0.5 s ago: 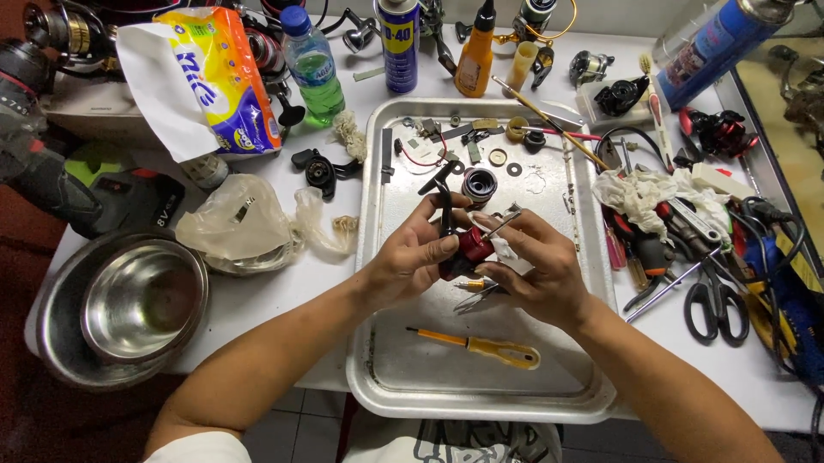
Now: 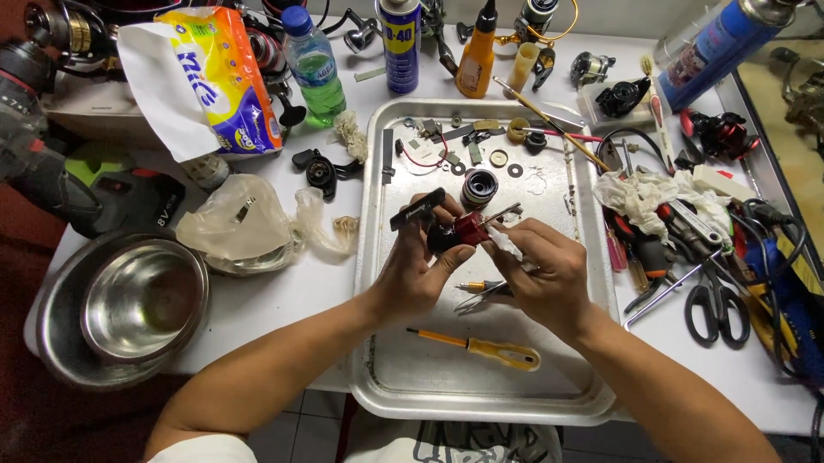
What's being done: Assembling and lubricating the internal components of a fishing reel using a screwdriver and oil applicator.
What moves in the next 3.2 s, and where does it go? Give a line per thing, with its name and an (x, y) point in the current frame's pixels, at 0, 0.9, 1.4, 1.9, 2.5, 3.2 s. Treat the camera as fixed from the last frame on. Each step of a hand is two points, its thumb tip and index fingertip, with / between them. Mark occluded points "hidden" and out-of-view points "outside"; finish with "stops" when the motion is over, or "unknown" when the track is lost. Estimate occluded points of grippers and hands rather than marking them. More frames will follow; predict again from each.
red and black fishing reel body: (457, 231) (453, 231) (463, 247) (455, 234) (442, 257) (412, 243)
crumpled white tissue: (506, 244) (504, 265) (503, 260) (509, 282) (508, 273) (485, 279)
left hand: (473, 250)/(452, 224) (462, 247)/(438, 227) (458, 254)/(450, 213) (447, 241)/(438, 202) (436, 239)/(443, 213) (422, 228)/(438, 213)
right hand: (487, 241)/(485, 237) (491, 255)/(478, 234) (487, 259)/(480, 226) (498, 276)/(483, 261) (504, 266)/(481, 248) (477, 283)/(464, 257)

